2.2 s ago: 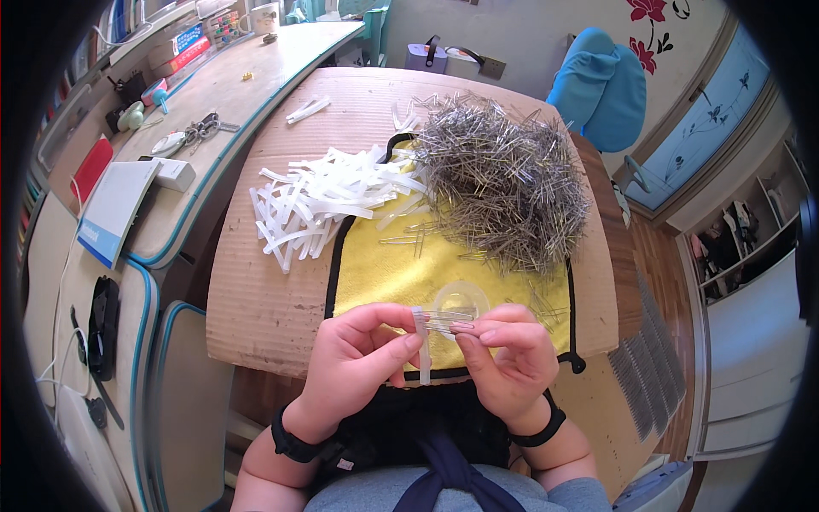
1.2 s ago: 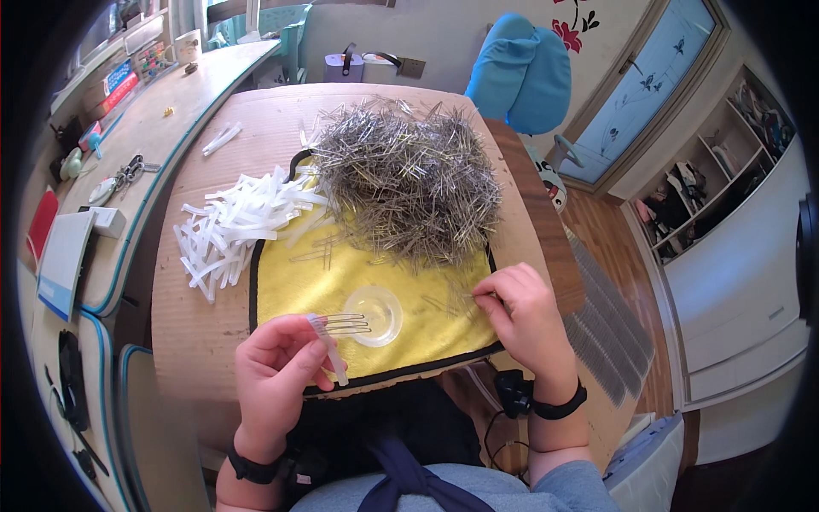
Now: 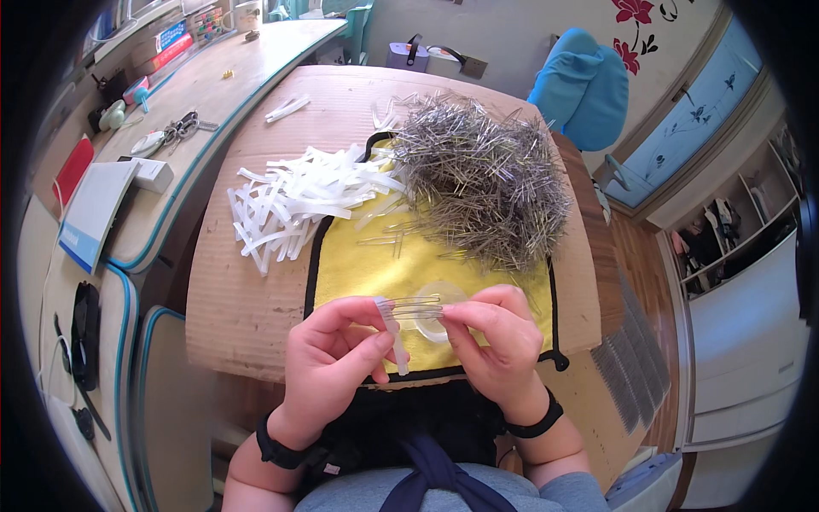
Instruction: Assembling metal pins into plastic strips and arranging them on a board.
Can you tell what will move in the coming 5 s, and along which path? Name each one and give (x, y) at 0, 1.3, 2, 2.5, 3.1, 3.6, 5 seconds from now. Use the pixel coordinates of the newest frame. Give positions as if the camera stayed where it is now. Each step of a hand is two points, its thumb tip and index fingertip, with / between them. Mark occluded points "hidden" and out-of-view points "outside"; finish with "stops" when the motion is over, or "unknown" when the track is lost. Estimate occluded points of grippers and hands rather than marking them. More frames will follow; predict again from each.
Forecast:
white plastic strip with pins: (394, 333) (400, 344) (380, 326) (377, 327) (384, 326) (389, 325) (382, 326)
U-shaped metal pin: (429, 311) (424, 339) hidden hidden hidden hidden hidden
U-shaped metal pin: hidden hidden hidden (531, 307) (424, 306) (435, 313) hidden
left hand: (383, 339)/(385, 310) (391, 348)/(399, 317) (373, 332)/(372, 298) stops
right hand: (451, 319)/(452, 310) (443, 345)/(477, 329) (480, 330)/(496, 313) (538, 320)/(541, 314) (450, 315)/(450, 303) (460, 318)/(475, 313) (453, 341)/(473, 313)

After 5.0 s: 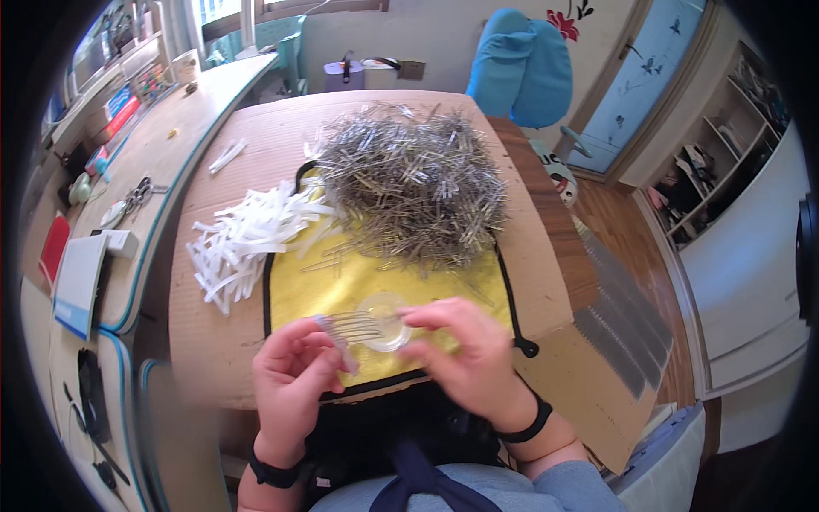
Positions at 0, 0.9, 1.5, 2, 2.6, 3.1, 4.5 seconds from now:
U-shaped metal pin: hidden (390, 314) (389, 309) (378, 312) (369, 348) (368, 349) hidden
right hand: (404, 348)/(417, 318) (415, 316)/(417, 307) (408, 316)/(403, 308) (406, 314)/(399, 306) (392, 352)/(409, 343) (390, 351)/(407, 343) (477, 282)/(480, 275)

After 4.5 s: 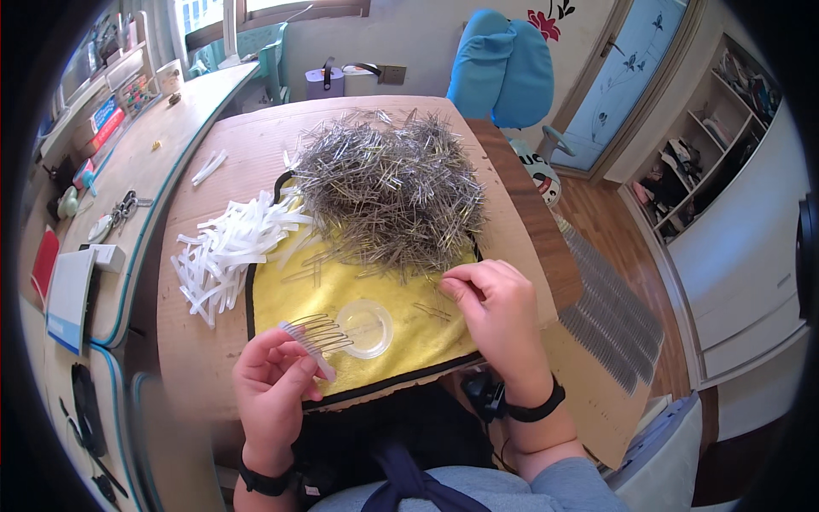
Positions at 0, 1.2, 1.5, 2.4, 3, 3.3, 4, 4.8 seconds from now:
U-shaped metal pin: (434, 283) (364, 330) (358, 328) (344, 359) hidden hidden hidden hidden
U-shaped metal pin: hidden hidden hidden hidden (425, 308) (430, 299) (351, 332) (352, 333)
right hand: (451, 285)/(454, 278) (389, 332)/(381, 322) (385, 328)/(379, 321) (368, 360)/(382, 355) (444, 305)/(447, 300) (444, 299)/(446, 294) (381, 333)/(371, 324) (381, 334)/(374, 325)

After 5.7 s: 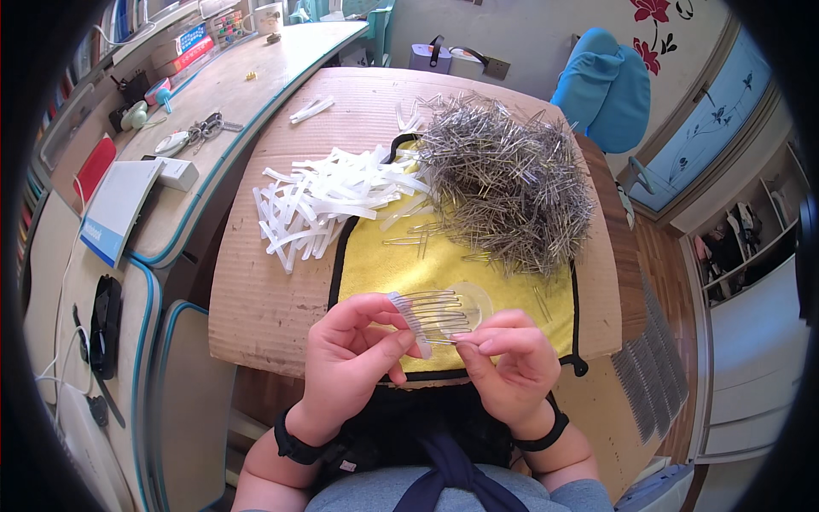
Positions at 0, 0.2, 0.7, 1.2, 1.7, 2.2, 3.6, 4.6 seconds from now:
white plastic strip with pins: (412, 324) (418, 328) (420, 327) (401, 321) (399, 316) (403, 317) (401, 319) (396, 315)
U-shaped metal pin: (543, 305) (543, 305) (543, 305) (536, 299) (448, 315) (460, 328) hidden hidden
U-shaped metal pin: hidden hidden hidden hidden hidden hidden (514, 227) (452, 316)
left hand: (403, 338)/(400, 305) (407, 340)/(408, 309) (410, 338)/(410, 310) (396, 332)/(387, 299) (396, 329)/(386, 294) (399, 330)/(389, 295) (396, 331)/(389, 300) (391, 328)/(381, 294)
right hand: (461, 347)/(482, 342) (465, 346)/(488, 340) (471, 342)/(488, 329) (538, 302)/(542, 298) (473, 322)/(473, 313) (483, 329)/(503, 325) (533, 243)/(529, 230) (476, 319)/(480, 310)

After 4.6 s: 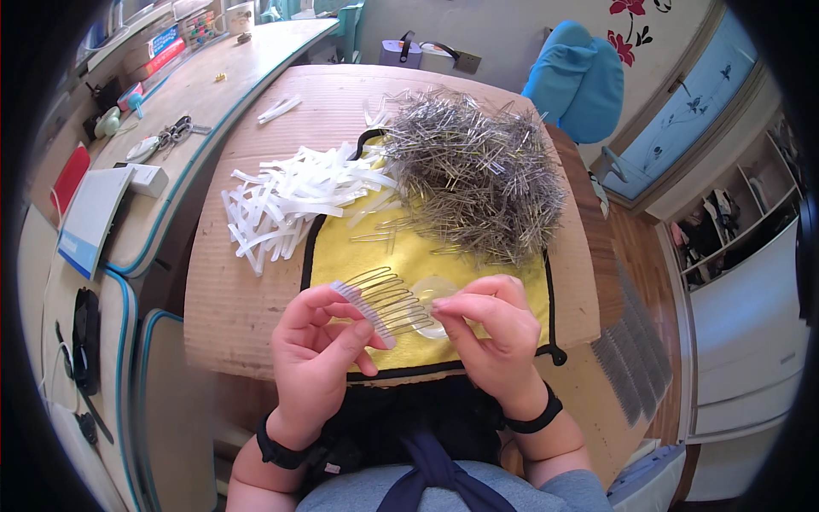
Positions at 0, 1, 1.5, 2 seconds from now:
white plastic strip with pins: (366, 312) (370, 313) (375, 314) (383, 315)
U-shaped metal pin: (422, 311) (415, 344) (412, 342) hidden
left hand: (361, 327)/(350, 292) (367, 327)/(355, 293) (370, 329)/(359, 298) (375, 330)/(369, 294)
right hand: (448, 313)/(451, 304) (443, 344)/(468, 336) (435, 345)/(456, 336) (414, 355)/(479, 256)

